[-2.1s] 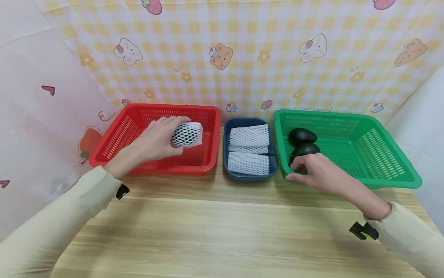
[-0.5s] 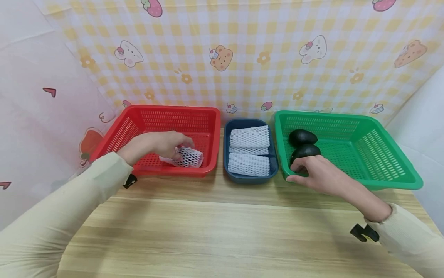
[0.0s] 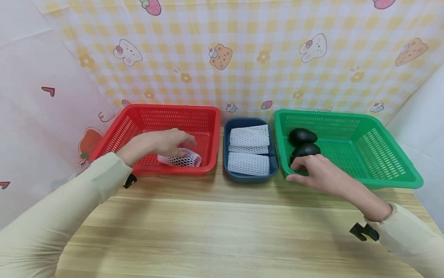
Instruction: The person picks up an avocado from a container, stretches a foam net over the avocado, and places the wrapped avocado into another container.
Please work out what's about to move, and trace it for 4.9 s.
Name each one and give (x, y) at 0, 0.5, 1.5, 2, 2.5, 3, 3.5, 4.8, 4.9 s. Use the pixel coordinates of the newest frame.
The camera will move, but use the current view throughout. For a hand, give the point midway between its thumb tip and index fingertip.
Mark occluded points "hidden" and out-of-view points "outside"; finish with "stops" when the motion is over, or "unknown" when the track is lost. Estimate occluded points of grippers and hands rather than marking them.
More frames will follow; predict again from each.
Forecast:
dark avocado: hidden hidden hidden (302, 164) (302, 164) (301, 162) (301, 163) (304, 151) (304, 149)
left hand: (189, 153) (224, 163) (238, 182) stops
right hand: (289, 179) (289, 179) (290, 180) (305, 160) (306, 161) (302, 165) (296, 167) (304, 151) (305, 150)

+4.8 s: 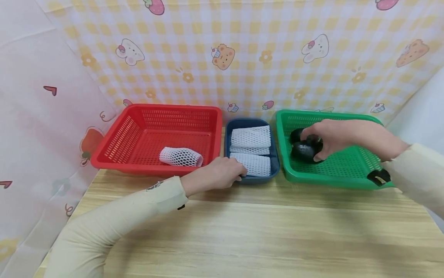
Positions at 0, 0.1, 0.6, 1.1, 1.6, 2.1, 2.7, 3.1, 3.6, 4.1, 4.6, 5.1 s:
dark avocado: (306, 151) (306, 149) (298, 154) (286, 167) (271, 185) (264, 197) (263, 202) stops
left hand: (241, 181) (241, 181) (241, 181) (241, 181) (241, 181) (241, 181) (243, 177) (247, 173) (252, 169) (252, 163) (252, 161) (251, 160)
right hand: (306, 151) (307, 150) (295, 157) (282, 170) (268, 187) (261, 200) (261, 205) stops

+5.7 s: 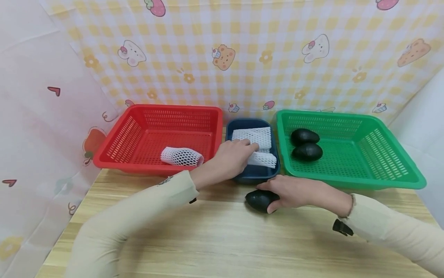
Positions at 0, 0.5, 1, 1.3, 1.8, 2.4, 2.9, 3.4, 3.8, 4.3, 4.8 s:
white foam net sleeve: (257, 158) (254, 160) (250, 155) (249, 153) (252, 156) (258, 145) (251, 150) (242, 166) (243, 162) (246, 152) (246, 153)
left hand: (252, 158) (248, 160) (241, 157) (239, 154) (244, 156) (234, 162) (228, 155) (220, 141) stops
right hand: (259, 203) (261, 202) (264, 191) (270, 167) (269, 158) (284, 138) (278, 154) (265, 205) (266, 195) (269, 189) (263, 200)

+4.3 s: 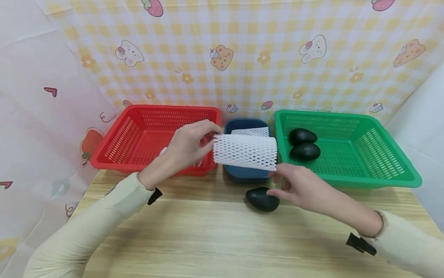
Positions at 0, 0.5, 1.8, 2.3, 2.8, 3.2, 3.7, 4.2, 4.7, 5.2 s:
dark avocado: (263, 198) (263, 199) (263, 201) (264, 200) (267, 189) (277, 178) (293, 160) (283, 159) (274, 160) (273, 162)
left hand: (217, 140) (217, 141) (218, 145) (217, 145) (215, 143) (214, 142) (213, 143) (215, 145) (218, 149) (239, 160)
right hand: (268, 188) (262, 200) (260, 204) (261, 203) (266, 192) (275, 180) (291, 164) (281, 160) (270, 162) (269, 163)

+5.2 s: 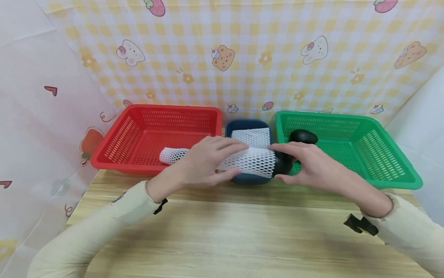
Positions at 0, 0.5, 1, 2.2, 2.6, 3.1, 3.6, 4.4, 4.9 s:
dark avocado: (275, 163) (267, 167) (263, 164) (257, 157) (256, 158) (253, 157) (252, 157) (246, 158) (243, 157)
left hand: (241, 160) (260, 169) (254, 164) (256, 160) stops
right hand: (270, 164) (264, 167) (269, 165) (270, 158) (269, 160) (268, 161) (269, 162) (262, 164) (260, 162)

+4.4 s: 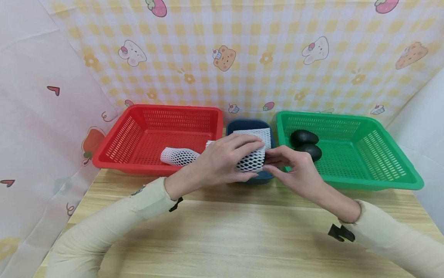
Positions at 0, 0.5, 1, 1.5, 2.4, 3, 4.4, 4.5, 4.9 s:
dark avocado: (246, 158) (244, 157) (242, 157) (238, 156) (242, 160) (244, 162) (245, 164) (245, 165) (243, 168)
white foam net sleeve: (241, 158) (240, 158) (240, 157) (236, 156) (240, 160) (242, 162) (245, 164) (245, 165) (243, 168)
left hand: (259, 161) (259, 162) (259, 161) (254, 160) (259, 167) (264, 170) (242, 168) stops
right hand: (262, 163) (260, 162) (259, 163) (263, 163) (242, 163) (243, 161) (247, 166) stops

